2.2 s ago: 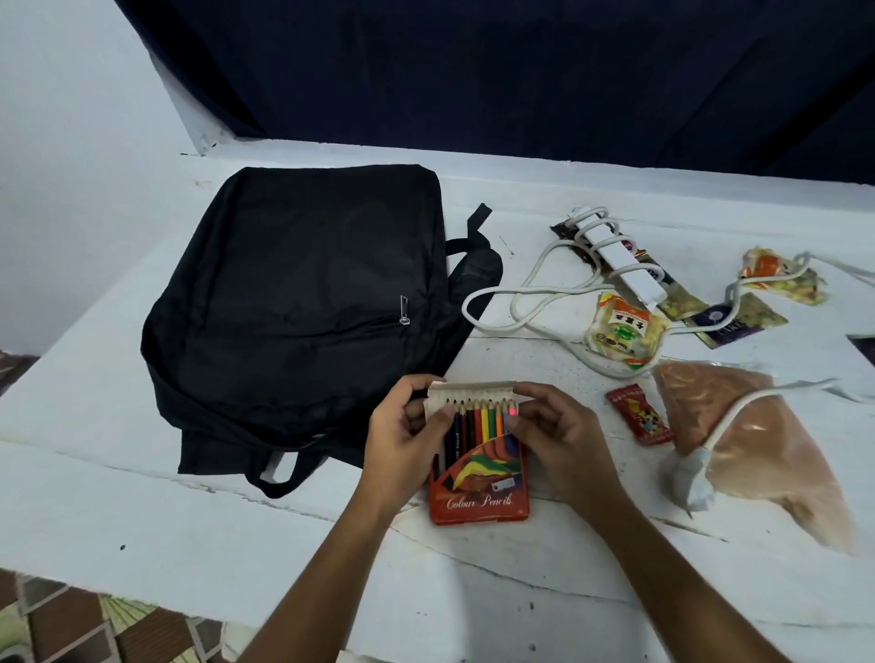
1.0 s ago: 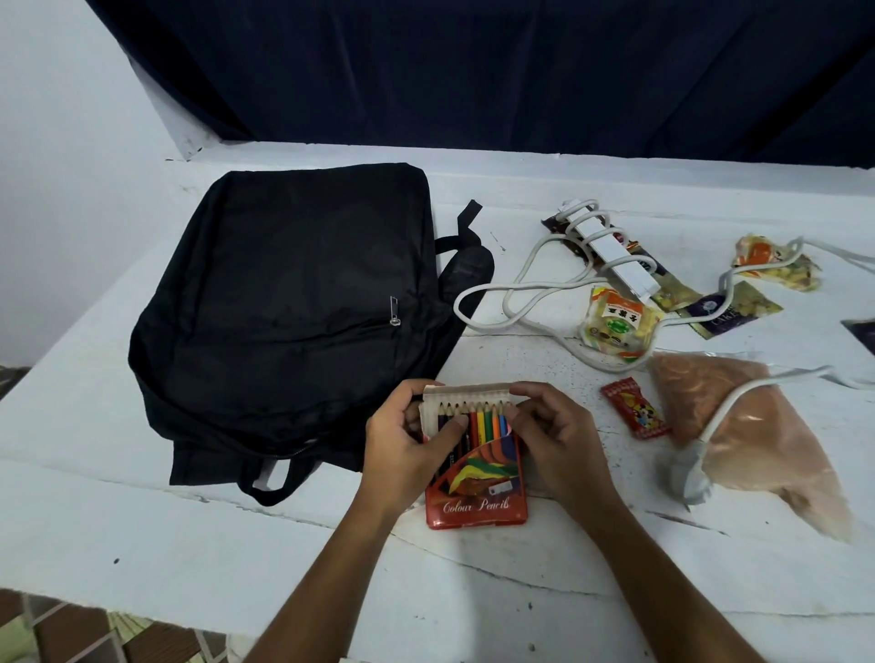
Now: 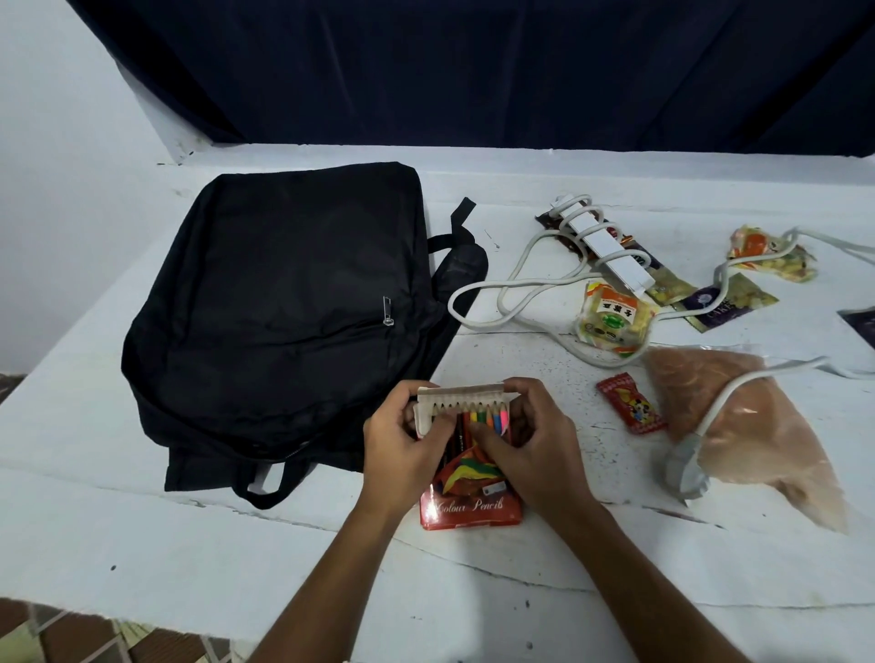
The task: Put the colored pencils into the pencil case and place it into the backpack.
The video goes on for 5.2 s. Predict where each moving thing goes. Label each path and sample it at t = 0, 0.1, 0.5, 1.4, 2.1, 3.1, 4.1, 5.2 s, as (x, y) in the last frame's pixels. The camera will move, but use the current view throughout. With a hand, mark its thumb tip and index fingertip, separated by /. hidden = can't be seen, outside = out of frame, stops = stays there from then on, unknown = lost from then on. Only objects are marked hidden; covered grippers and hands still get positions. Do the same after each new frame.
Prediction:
red box of colored pencils: (470, 468) (471, 467) (471, 468) (469, 464) (476, 508) (326, 354) (299, 224) (294, 189)
black backpack: (294, 314) (294, 314) (294, 314) (294, 314) (294, 314) (242, 324) (273, 331) (224, 234)
left hand: (451, 409)/(445, 397) (449, 408)/(445, 398) (446, 409)/(443, 398) (412, 382)/(447, 398) (458, 447)/(483, 412) (270, 337)/(258, 354) (273, 219)/(281, 212) (262, 12)/(263, 19)
right hand: (473, 420)/(496, 389) (477, 417)/(497, 389) (492, 416)/(496, 392) (524, 389)/(497, 395) (504, 469)/(516, 452) (355, 375)/(360, 324) (325, 241)/(342, 198) (303, 188)/(327, 172)

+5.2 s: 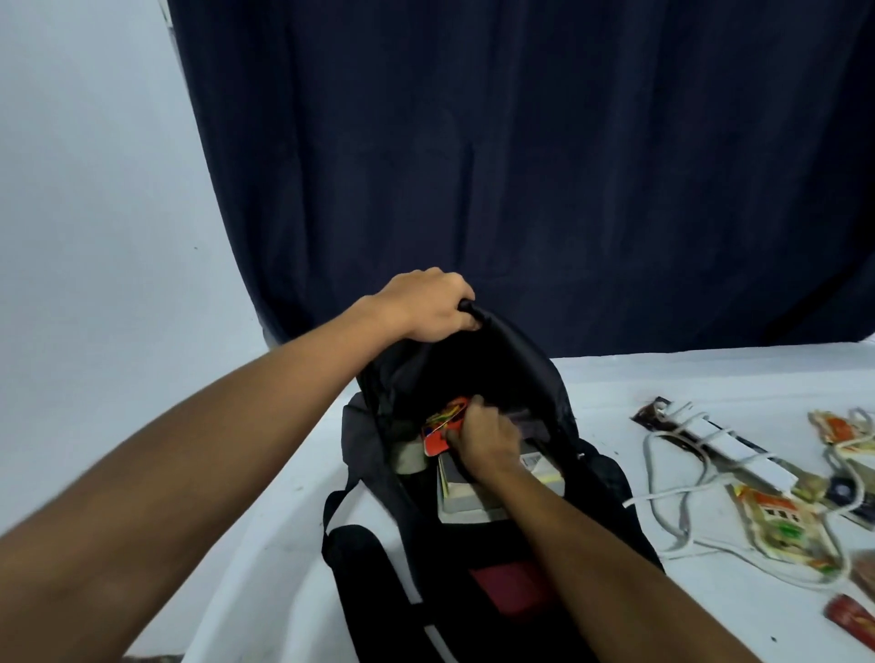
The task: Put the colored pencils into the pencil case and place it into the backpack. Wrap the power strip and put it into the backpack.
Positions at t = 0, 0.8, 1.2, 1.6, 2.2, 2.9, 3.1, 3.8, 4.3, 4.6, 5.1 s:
black backpack: (472, 506) (464, 518) (498, 593) (481, 573) (612, 555) stops
white power strip with cord: (738, 452) (738, 452) (738, 452) (738, 452) (715, 440) (777, 387) (815, 379) (869, 353) outside stops
left hand: (482, 317)/(470, 317) (472, 345)/(464, 347) (479, 501)/(469, 444) (454, 659)/(465, 572) (760, 490)/(743, 493) (724, 379)/(687, 353) (821, 355)/(781, 351) outside/(834, 320) outside outside outside
right hand: (458, 426)/(474, 408) (399, 474)/(417, 461) (549, 530)/(520, 399) (553, 593)/(508, 516) (729, 472)/(735, 422) (839, 391)/(819, 364) (869, 349)/(853, 350) outside/(856, 336) outside outside outside

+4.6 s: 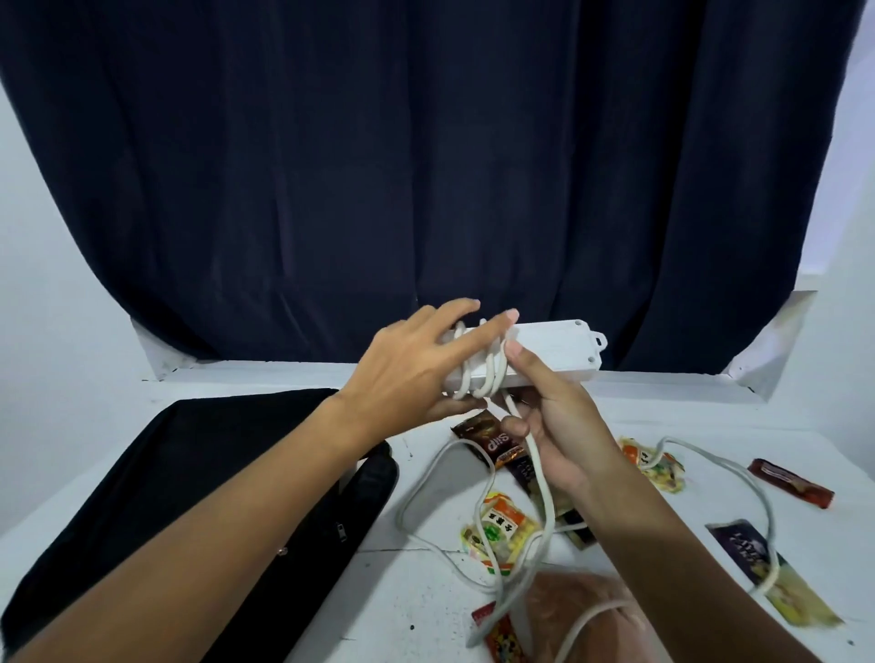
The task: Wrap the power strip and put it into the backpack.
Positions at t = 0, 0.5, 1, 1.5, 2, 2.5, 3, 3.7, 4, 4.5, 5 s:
white power strip with cord: (514, 357) (511, 356) (488, 361) (453, 399) (464, 370) (497, 369) (486, 363) (443, 399) (454, 363) (461, 369) (454, 380)
left hand: (495, 394)/(502, 308) (502, 414)/(478, 321) (446, 404)/(456, 340) (409, 433)/(430, 362) (443, 419)/(438, 337) (445, 400)/(441, 330) (463, 409)/(470, 320) (406, 445)/(433, 330) (430, 418)/(420, 291) (449, 429)/(450, 338) (439, 429)/(425, 365)
right hand: (501, 344)/(482, 349) (482, 365)/(468, 382) (464, 374)/(457, 394) (496, 353)/(490, 350) (462, 430)/(450, 409) (465, 380)/(451, 389) (458, 372)/(464, 412) (492, 336)/(490, 332) (465, 402)/(460, 378) (432, 394)/(429, 381) (427, 396)/(434, 417)

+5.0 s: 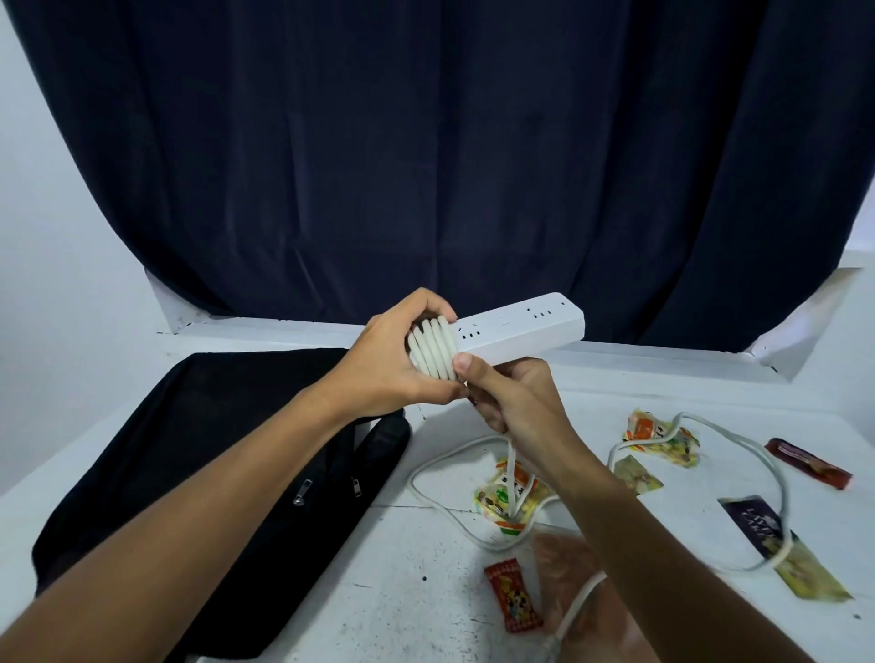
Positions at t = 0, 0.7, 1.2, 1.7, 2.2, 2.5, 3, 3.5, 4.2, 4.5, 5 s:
white power strip with cord: (488, 339) (440, 290) (463, 363) (459, 316) (461, 318) (416, 312) (450, 369) (444, 362) (441, 362) (449, 357) (430, 315)
left hand: (464, 391)/(453, 325) (421, 338)/(410, 281) (423, 414)/(435, 346) (424, 365)/(441, 290) (442, 362)/(445, 302) (401, 354)/(410, 297) (401, 407)/(437, 350) (420, 406)/(441, 318) (427, 403)/(432, 349) (440, 421)/(445, 314) (416, 357)/(415, 307)
right hand: (454, 357)/(459, 379) (484, 422)/(478, 420) (521, 317)/(518, 317) (454, 368)/(477, 398) (462, 364)/(446, 380) (448, 406)/(442, 390) (510, 358)/(501, 348) (428, 377)/(428, 384) (430, 372)/(458, 418) (438, 363)/(458, 411) (430, 411)/(431, 416)

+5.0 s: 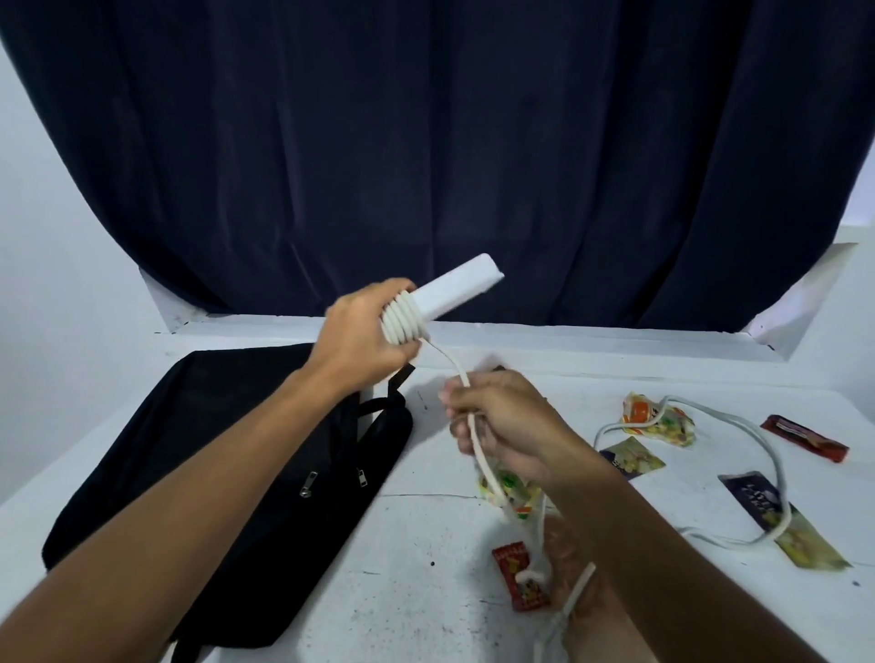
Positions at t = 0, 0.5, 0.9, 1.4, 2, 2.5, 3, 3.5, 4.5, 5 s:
white power strip with cord: (431, 301) (438, 382) (428, 342) (423, 351) (434, 416) (453, 357) (455, 348) (445, 345) (481, 343) (481, 349)
left hand: (417, 344)/(415, 294) (414, 432)/(436, 361) (416, 394)/(426, 334) (416, 397)/(423, 339) (407, 448)/(427, 388) (433, 406)/(434, 304) (452, 402)/(448, 334) (446, 389)/(434, 326) (456, 391)/(463, 301) (470, 395)/(474, 327)
right hand: (434, 396)/(435, 401) (520, 328)/(505, 326) (444, 394)/(443, 387) (445, 405)/(440, 416) (491, 338)/(485, 338) (472, 359)/(466, 381) (456, 365)/(461, 377) (448, 376)/(457, 386) (502, 366)/(494, 342) (480, 361)/(470, 367)

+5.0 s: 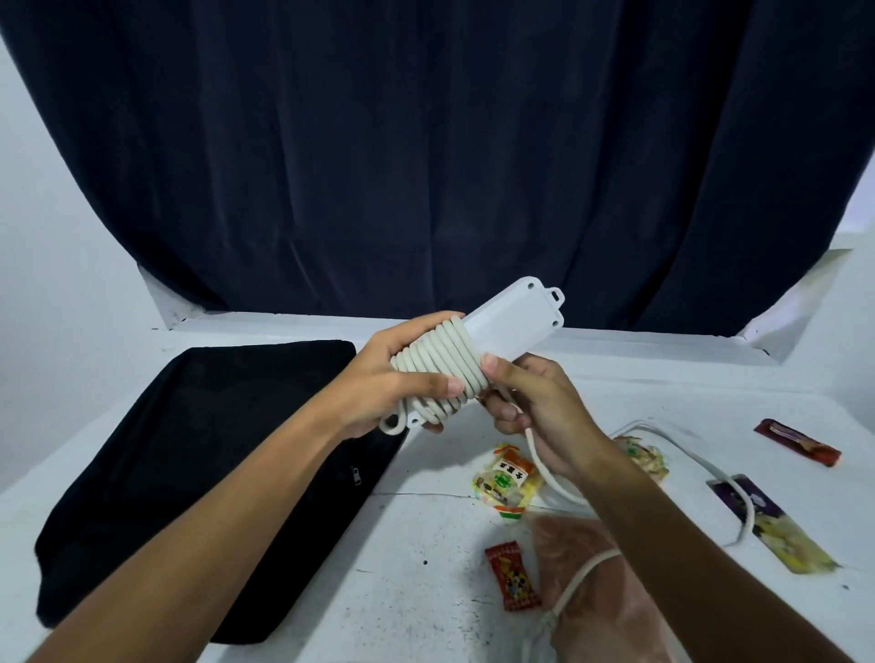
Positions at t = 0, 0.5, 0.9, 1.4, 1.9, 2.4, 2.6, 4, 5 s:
white power strip with cord: (476, 350) (511, 308) (496, 287) (525, 341) (551, 355) (568, 352) (564, 346) (546, 354) (521, 392)
left hand: (463, 395)/(469, 328) (501, 388)/(501, 259) (469, 344)/(476, 254) (480, 380)/(529, 299) (518, 408)/(565, 275) (549, 405)/(580, 309) (545, 404)/(561, 315) (525, 375)/(513, 331) (482, 414)/(525, 356)
right hand: (475, 361)/(465, 368) (523, 310)/(514, 338) (509, 346)/(509, 367) (565, 284)/(554, 282) (575, 306)/(573, 313) (578, 311)/(564, 327) (605, 358)/(571, 336) (574, 352)/(540, 356) (552, 350)/(540, 352)

